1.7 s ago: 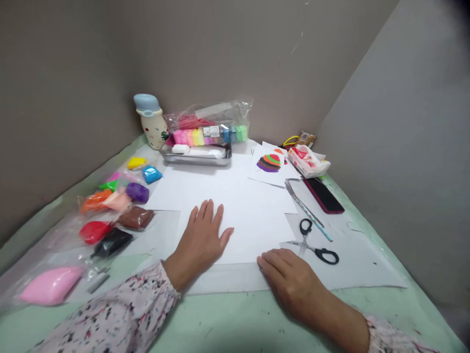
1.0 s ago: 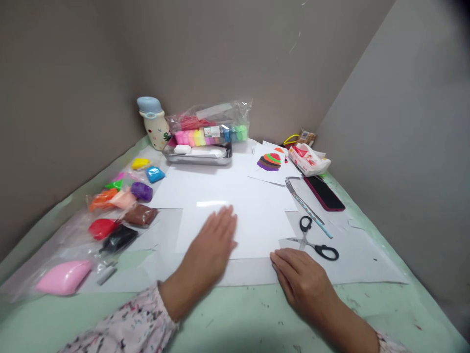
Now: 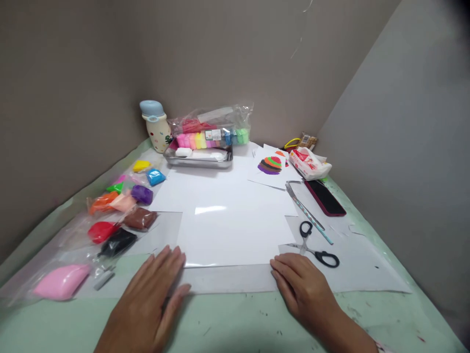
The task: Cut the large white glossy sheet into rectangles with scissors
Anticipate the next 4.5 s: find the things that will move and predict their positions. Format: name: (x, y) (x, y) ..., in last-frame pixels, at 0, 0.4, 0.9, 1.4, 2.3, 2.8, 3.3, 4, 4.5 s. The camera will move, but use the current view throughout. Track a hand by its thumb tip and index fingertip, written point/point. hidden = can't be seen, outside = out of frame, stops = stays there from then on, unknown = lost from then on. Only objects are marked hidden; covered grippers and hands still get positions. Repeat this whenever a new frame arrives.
folded white glossy sheet: (231, 232) (233, 231) (231, 240) (231, 228) (233, 202) (238, 208) (234, 216) (233, 225) (233, 232)
left hand: (186, 291)/(190, 252) (215, 207)/(199, 198) (213, 212)/(204, 209) (212, 201)/(208, 195) (205, 189)/(208, 188) (209, 196)/(212, 182) (207, 205)/(213, 201) (213, 205)/(214, 197) (210, 208)/(202, 206)
right hand: (280, 273)/(268, 264) (283, 229)/(279, 223) (268, 219)/(271, 216) (274, 203)/(277, 197) (272, 204)/(271, 206) (275, 209)/(277, 208) (272, 215)/(261, 219) (272, 221)/(262, 224) (271, 221)/(261, 223)

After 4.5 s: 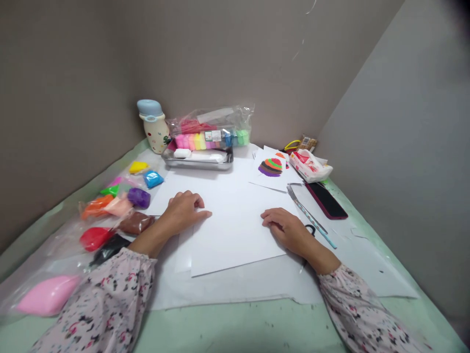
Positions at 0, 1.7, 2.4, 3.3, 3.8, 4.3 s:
folded white glossy sheet: (235, 236) (234, 206) (241, 234) (227, 229) stops
black-handled scissors: (308, 247) (308, 247) (308, 247) (314, 255) (295, 254) (289, 257)
left hand: (210, 212)/(203, 209) (216, 210)/(217, 206) (258, 247)/(255, 221) (248, 240)/(245, 216) (251, 246)/(245, 216) (255, 255)/(246, 216)
right hand: (273, 225)/(263, 228) (296, 234)/(286, 228) (285, 267)/(279, 268) (326, 264)/(319, 265) (305, 262)/(298, 262) (299, 264)/(292, 265)

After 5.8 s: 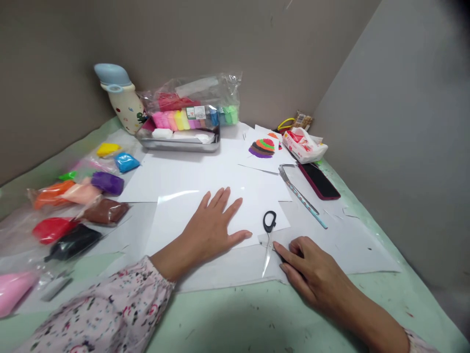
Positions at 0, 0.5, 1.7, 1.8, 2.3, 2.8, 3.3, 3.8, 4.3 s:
black-handled scissors: (270, 240) (269, 240) (266, 244) (265, 243) (263, 240) (263, 235) (263, 238) (262, 244) (260, 241)
right hand: (287, 265)/(273, 244) (288, 262)/(273, 242) (285, 268)/(271, 247) (283, 266)/(269, 245) (278, 259)/(266, 240) (279, 253)/(266, 236) (280, 258)/(266, 240) (276, 269)/(266, 247) (266, 264)/(261, 234)

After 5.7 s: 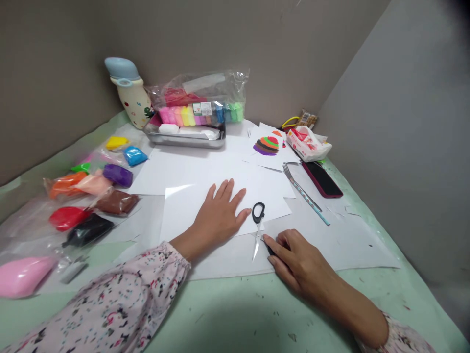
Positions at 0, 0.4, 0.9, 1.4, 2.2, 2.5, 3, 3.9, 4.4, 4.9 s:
black-handled scissors: (259, 233) (256, 234) (253, 237) (252, 240) (243, 239) (243, 247) (238, 243) (228, 244) (219, 246) (213, 251)
left hand: (248, 210)/(244, 191) (249, 210)/(244, 191) (247, 206)/(244, 192) (246, 202)/(244, 192) (246, 203)/(244, 192) (247, 204)/(244, 193) (228, 213)/(234, 196) stops
right hand: (275, 258)/(263, 238) (271, 257)/(261, 238) (268, 259)/(257, 240) (268, 263)/(255, 243) (255, 262)/(244, 243) (258, 269)/(245, 249) (253, 265)/(241, 247) (241, 265)/(229, 247) (233, 269)/(223, 249) (228, 272)/(216, 253)

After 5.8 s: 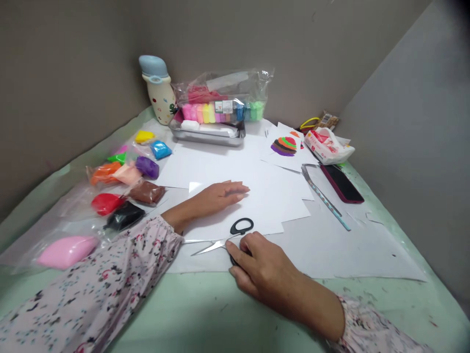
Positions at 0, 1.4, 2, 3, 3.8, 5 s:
folded white glossy sheet: (234, 208) (232, 210) (236, 207) (257, 182) (229, 162) (229, 163)
large white glossy sheet: (293, 206) (293, 206) (293, 206) (293, 206) (251, 214) (392, 127)
black-handled scissors: (225, 243) (199, 277) (215, 297) stops
left hand: (244, 197)/(250, 192) (244, 190)/(251, 194) (240, 185)/(247, 191) (223, 163)/(214, 159) (210, 159)/(211, 161) (208, 163)/(206, 162)
right hand: (236, 267)/(226, 246) (221, 306)/(205, 286) (279, 212)/(277, 213) (296, 193)/(291, 203) (257, 235)/(256, 206) (426, 182)/(422, 181)

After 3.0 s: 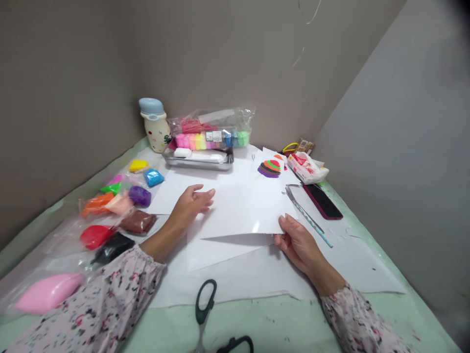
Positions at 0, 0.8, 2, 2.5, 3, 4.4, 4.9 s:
folded white glossy sheet: (244, 209) (218, 194) (219, 193) (221, 178) stops
large white glossy sheet: (229, 246) (243, 237) (352, 158) (304, 194) (249, 238) (252, 229) (257, 221)
left hand: (215, 190)/(206, 185) (203, 188)/(203, 190) (201, 191)/(199, 190) (214, 202)/(215, 181) (221, 222)/(224, 219) (225, 222)/(214, 218) (224, 203)/(211, 194)
right hand: (281, 216)/(278, 225) (249, 259)/(246, 230) (379, 204)/(378, 203) (333, 225)/(332, 215) (293, 264)/(289, 255) (283, 229)/(285, 233) (294, 220)/(288, 221)

